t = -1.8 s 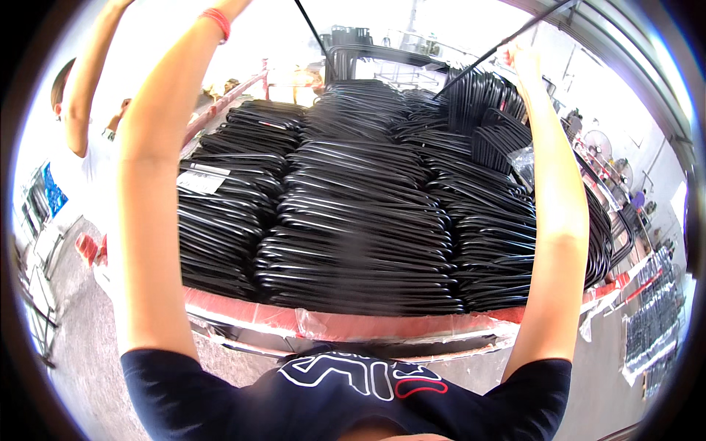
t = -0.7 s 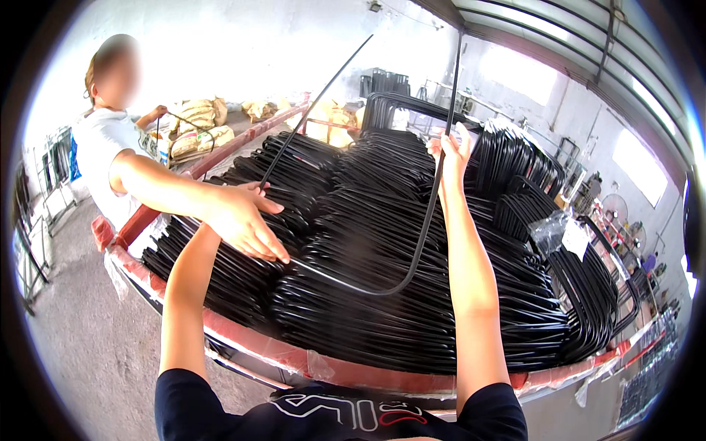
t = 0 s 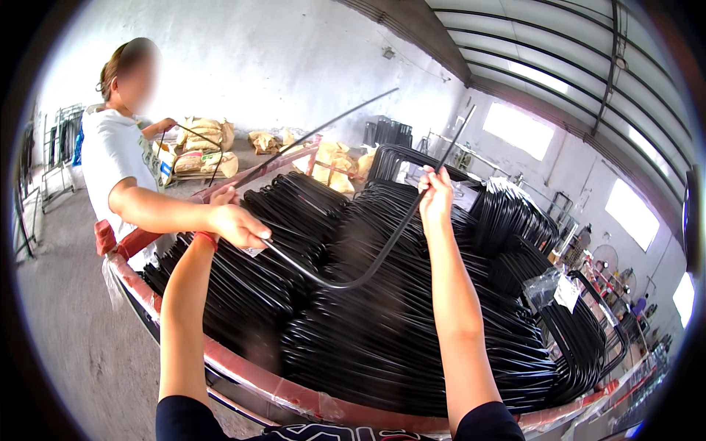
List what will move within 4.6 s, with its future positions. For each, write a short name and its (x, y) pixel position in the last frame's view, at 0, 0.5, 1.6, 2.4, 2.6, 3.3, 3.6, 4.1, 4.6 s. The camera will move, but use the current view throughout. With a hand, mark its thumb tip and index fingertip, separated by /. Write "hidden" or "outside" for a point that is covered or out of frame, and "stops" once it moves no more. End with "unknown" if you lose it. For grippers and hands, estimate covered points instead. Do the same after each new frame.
black U-shaped metal tube: (402, 229) (380, 196) (400, 153) (213, 322) (137, 82) (41, 193) (54, 161) (67, 133) (65, 133)
left hand: (256, 242)/(255, 237) (244, 234)/(239, 231) (283, 271)/(294, 263) (263, 299)/(275, 293) (256, 264)/(266, 272) (103, 235)/(117, 231) (76, 234)/(85, 231) (61, 213)/(63, 208) (82, 139)/(93, 130)
right hand: (431, 173)/(436, 163) (417, 135)/(434, 115) (418, 190)/(447, 163) (298, 189)/(393, 150) (182, 108)/(244, 62) (107, 81)/(120, 54) (101, 98)/(109, 76) (94, 139)/(103, 122) (84, 194)/(93, 177)

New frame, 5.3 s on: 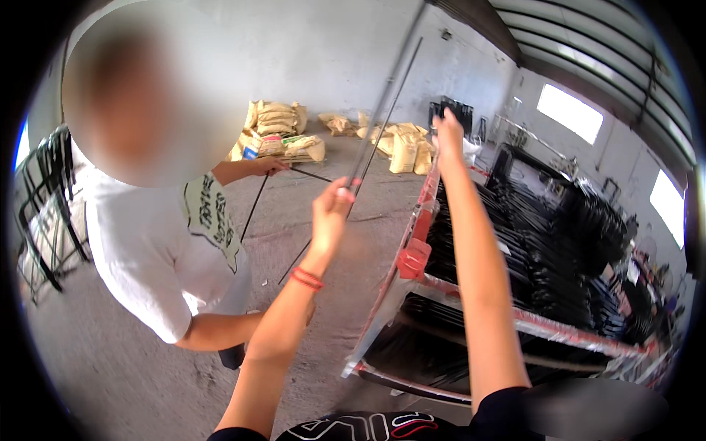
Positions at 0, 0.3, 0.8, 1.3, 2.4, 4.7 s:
black U-shaped metal tube: (354, 179) (304, 171) (210, 194) (290, 163) stops
left hand: (349, 187)/(359, 180) (308, 188)/(321, 188) (237, 213)/(252, 228) (284, 292)/(269, 272) (409, 277)/(412, 267) (581, 245)/(580, 245)
right hand: (435, 119)/(443, 111) (442, 76)/(460, 77) (396, 69)/(392, 72) (387, 183)/(384, 168) (453, 266)/(450, 253) (636, 243)/(631, 236)

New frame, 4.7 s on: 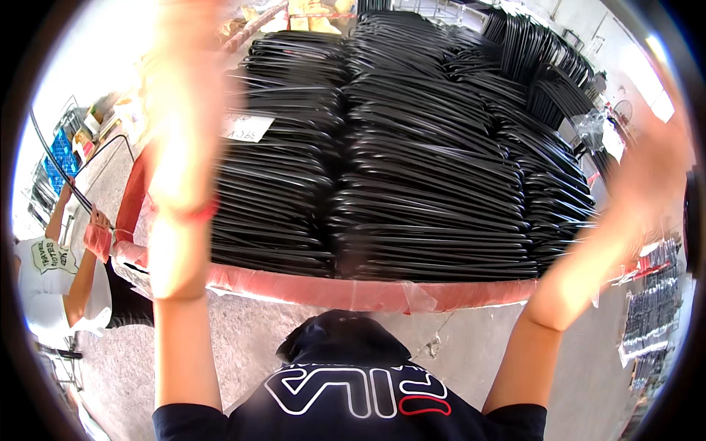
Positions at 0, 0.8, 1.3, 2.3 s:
black U-shaped metal tube: hidden (426, 126) (449, 120) (457, 93)
left hand: (344, 81)/(356, 81) (402, 125)/(401, 120) (403, 109)/(400, 100) (377, 101)/(381, 84)
right hand: (627, 78)/(604, 50) (459, 142)/(460, 137) (493, 147)/(494, 141) (523, 133)/(522, 141)

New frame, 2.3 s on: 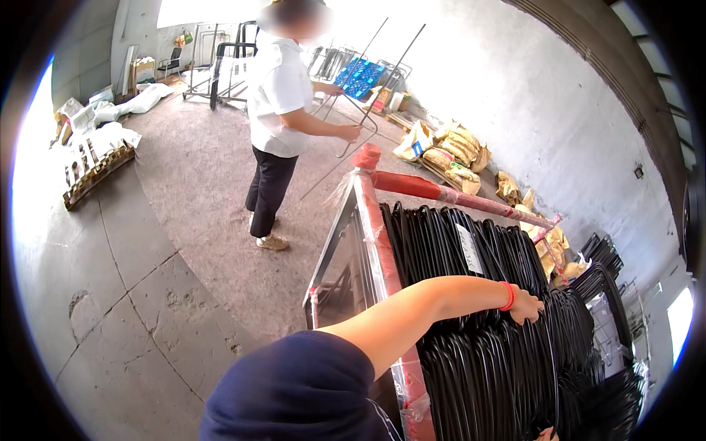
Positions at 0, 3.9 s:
black U-shaped metal tube: (552, 369) (638, 348)
left hand: (520, 328)/(531, 324) (600, 71)/(586, 54)

